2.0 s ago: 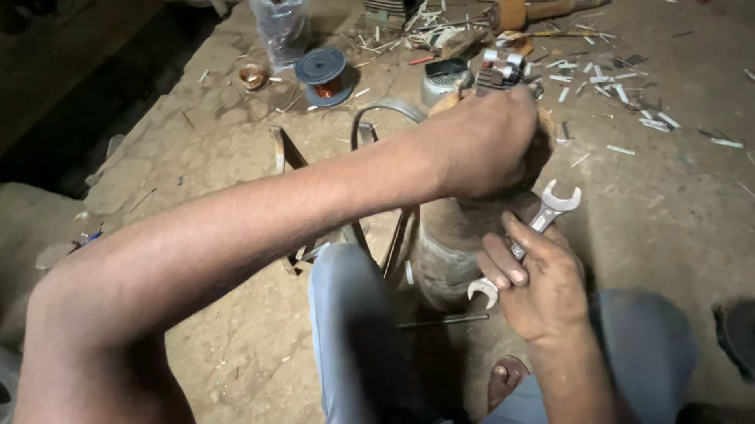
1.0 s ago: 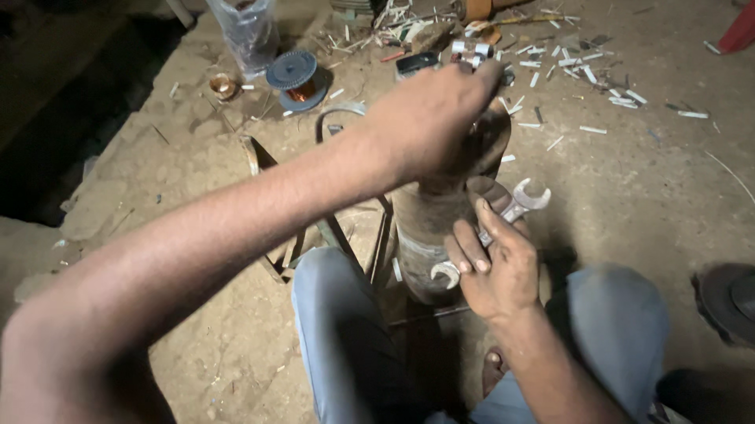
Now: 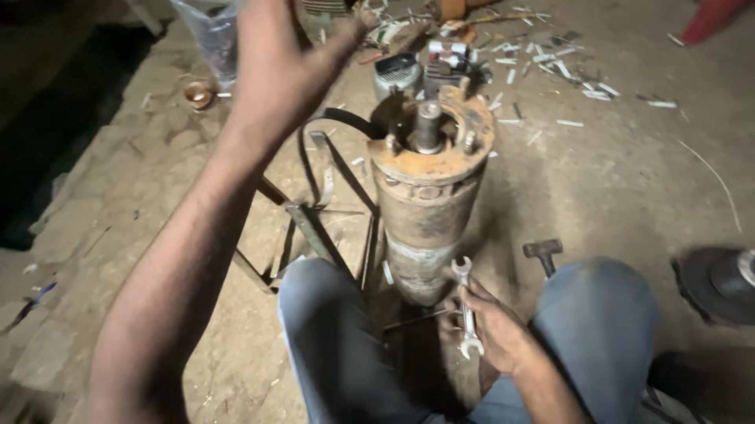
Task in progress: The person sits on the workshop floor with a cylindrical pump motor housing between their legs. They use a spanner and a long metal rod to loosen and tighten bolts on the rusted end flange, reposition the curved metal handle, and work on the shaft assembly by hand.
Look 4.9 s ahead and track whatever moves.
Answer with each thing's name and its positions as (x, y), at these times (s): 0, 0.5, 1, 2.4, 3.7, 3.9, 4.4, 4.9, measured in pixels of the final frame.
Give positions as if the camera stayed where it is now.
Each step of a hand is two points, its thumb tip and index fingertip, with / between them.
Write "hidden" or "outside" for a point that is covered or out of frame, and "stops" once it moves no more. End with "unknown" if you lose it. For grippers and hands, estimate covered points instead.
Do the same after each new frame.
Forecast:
double open-ended spanner: (467, 310) (539, 211) (374, 377) (463, 255) (560, 253) (552, 204) (558, 201) (571, 206)
left hand: (389, 48)/outside (484, 129)/(454, 71) (481, 151)/(470, 67) (477, 111)/(455, 84) (480, 100)/(461, 92) (479, 96)/(456, 93) (475, 92)/(448, 96) (417, 116)/(396, 97)
right hand: (467, 291)/(451, 277) (518, 199)/(517, 230) (369, 346)/(366, 371) (475, 270)/(478, 253) (576, 272)/(561, 260) (579, 212)/(553, 220) (595, 207)/(560, 222) (633, 217)/(588, 232)

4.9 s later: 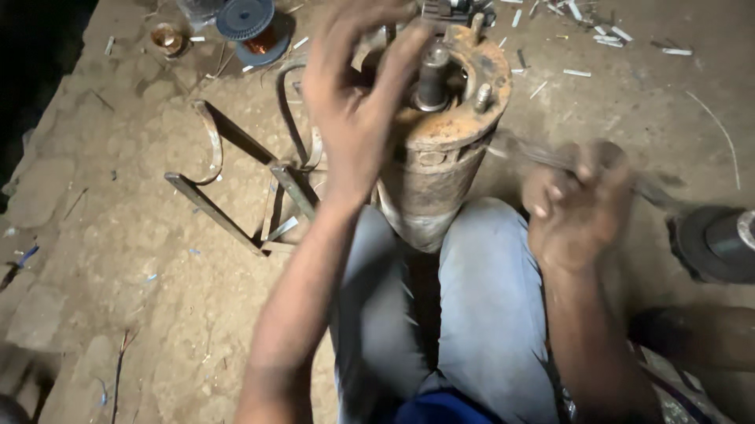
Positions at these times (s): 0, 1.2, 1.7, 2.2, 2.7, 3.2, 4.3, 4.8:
double open-ended spanner: (578, 167) (574, 177) (501, 219) (547, 191) (601, 168) (574, 181) (593, 169) (587, 192)
rusty cylindrical pump motor: (436, 159) (434, 158) (430, 155) (436, 153) (450, 155) stops
left hand: (415, 65)/(391, 42) (442, 211)/(377, 133) (438, 211)/(373, 134) (393, 147)/(378, 56) (426, 146)/(427, 73) (430, 145)/(435, 75) (425, 141)/(426, 72) (447, 186)/(419, 62)
right hand: (644, 180)/(594, 196) (642, 196)/(585, 216) (488, 243)/(487, 207) (552, 191)/(538, 175) (591, 164)/(595, 193) (552, 171)/(572, 199) (563, 160)/(571, 204) (601, 202)/(622, 210)

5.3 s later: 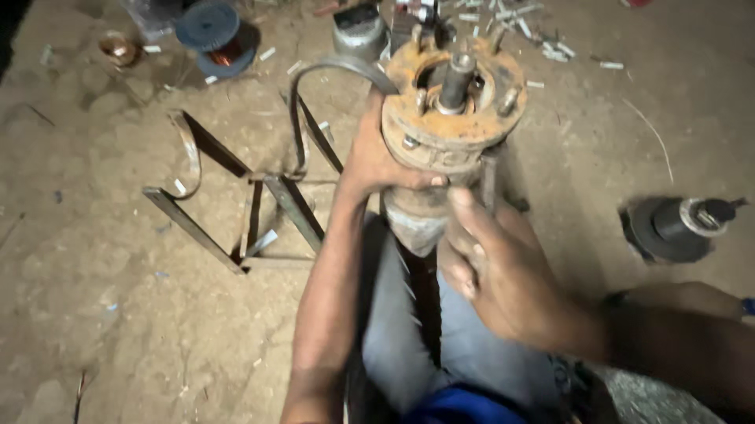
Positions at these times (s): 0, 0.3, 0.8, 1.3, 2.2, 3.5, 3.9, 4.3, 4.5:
double open-ended spanner: (487, 212) (545, 244) (571, 172) (554, 194) (469, 231) hidden hidden hidden hidden
rusty cylindrical pump motor: (439, 155) (443, 157) (446, 160) (444, 160) (438, 162) (484, 133) (474, 169) (446, 173) (447, 175)
long metal rod: hidden hidden hidden hidden hidden hidden (426, 288) (411, 291) (402, 292)
left hand: (441, 183)/(407, 70) (440, 183)/(405, 64) (440, 183)/(411, 69) (444, 188)/(411, 71) (416, 185)/(416, 91) (506, 167)/(413, 100) (430, 199)/(404, 110) (394, 178)/(417, 119) (392, 186)/(421, 120)
right hand: (472, 216)/(476, 238) (560, 236)/(545, 263) (548, 160)/(554, 200) (550, 228)/(568, 222) (430, 241)/(449, 235) unknown

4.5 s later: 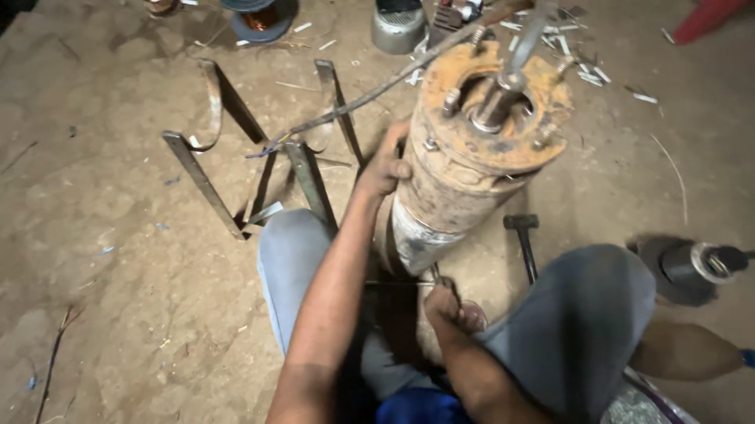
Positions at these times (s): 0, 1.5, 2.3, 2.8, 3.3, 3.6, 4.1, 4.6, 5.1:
double open-ended spanner: hidden (718, 201) (538, 250) (555, 220) (447, 349) (553, 227) (570, 211) (598, 218) (558, 243)
long metal rod: (399, 284) (371, 46) (453, 97) (449, 100) (447, 104) (452, 104) (453, 102) (450, 98) (457, 98)
left hand: (408, 176)/(447, 117) (301, 111)/(281, 145) (374, 130)/(357, 130) (251, 72)/(294, 180) (279, 62)/(280, 173) (298, 75)/(291, 165) (303, 81)/(295, 179) (266, 102)/(281, 190) (294, 81)/(294, 172)
right hand: (432, 241)/(441, 242) (662, 192)/(634, 208) (544, 258)/(510, 242) (554, 212)/(530, 241) (461, 351)/(448, 351) (499, 193)/(538, 176) (504, 175)/(558, 156) (527, 177)/(580, 177) (590, 244)/(550, 247)

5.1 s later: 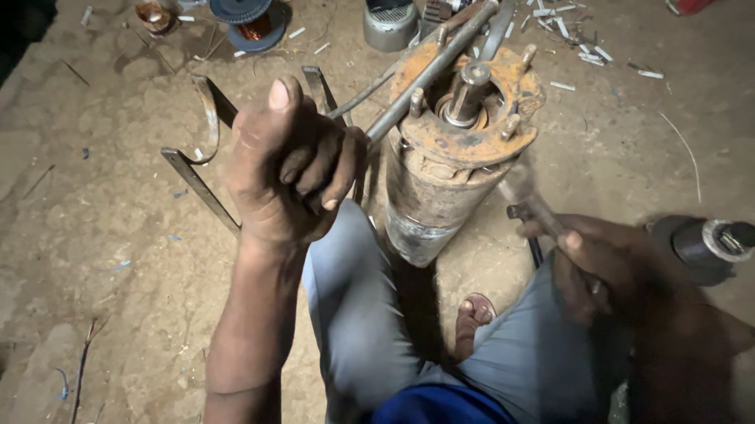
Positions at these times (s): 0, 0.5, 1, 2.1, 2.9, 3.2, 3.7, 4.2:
double open-ended spanner: (554, 230) (553, 200) (475, 231) (548, 228) (544, 282) (570, 220) (544, 236) (541, 238)
left hand: (266, 91)/(280, 178) (296, 108)/(296, 184) (317, 187)/(301, 211) (350, 152)/(311, 203) (349, 135)/(329, 195) (341, 133)/(321, 191) (330, 162)/(307, 216) (325, 154)/(315, 203)
right hand: (586, 229)/(548, 235) (567, 206)/(539, 218) (427, 220)/(459, 258) (572, 243)/(568, 278) (562, 267)/(520, 306) (572, 204)/(573, 260) (544, 255)/(580, 275) (515, 296)/(512, 280)

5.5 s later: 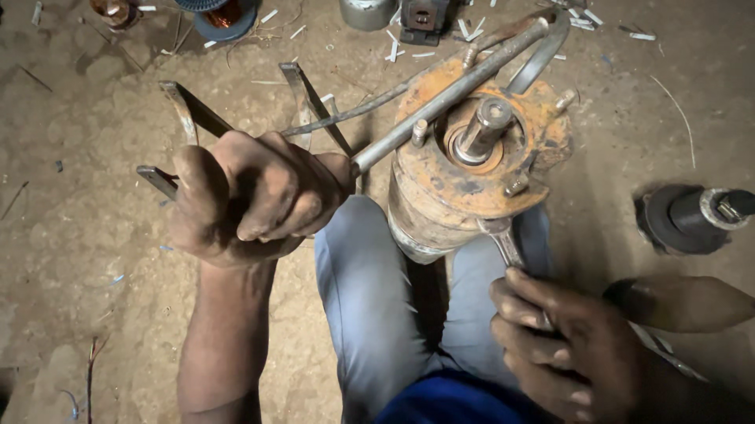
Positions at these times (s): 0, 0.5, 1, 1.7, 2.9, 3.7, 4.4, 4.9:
double open-ended spanner: (523, 283) (502, 294) (514, 314) (520, 314) (600, 290) hidden hidden (584, 266)
long metal rod: (419, 121) (416, 125) (415, 143) (425, 133) (325, 94) (474, 141) (505, 128) (445, 123)
left hand: (169, 159)/(240, 234) (211, 259)/(233, 249) (221, 303)/(228, 273) (298, 251)/(271, 255) (1, 179)/(102, 155) (309, 272)/(317, 249) outside outside
right hand: (519, 275)/(535, 325) (468, 321)/(485, 352) (470, 408)/(516, 367) (484, 413)/(521, 375) (519, 289)/(528, 297) outside/(619, 21) (632, 175)/(662, 210) (521, 175)/(552, 195)

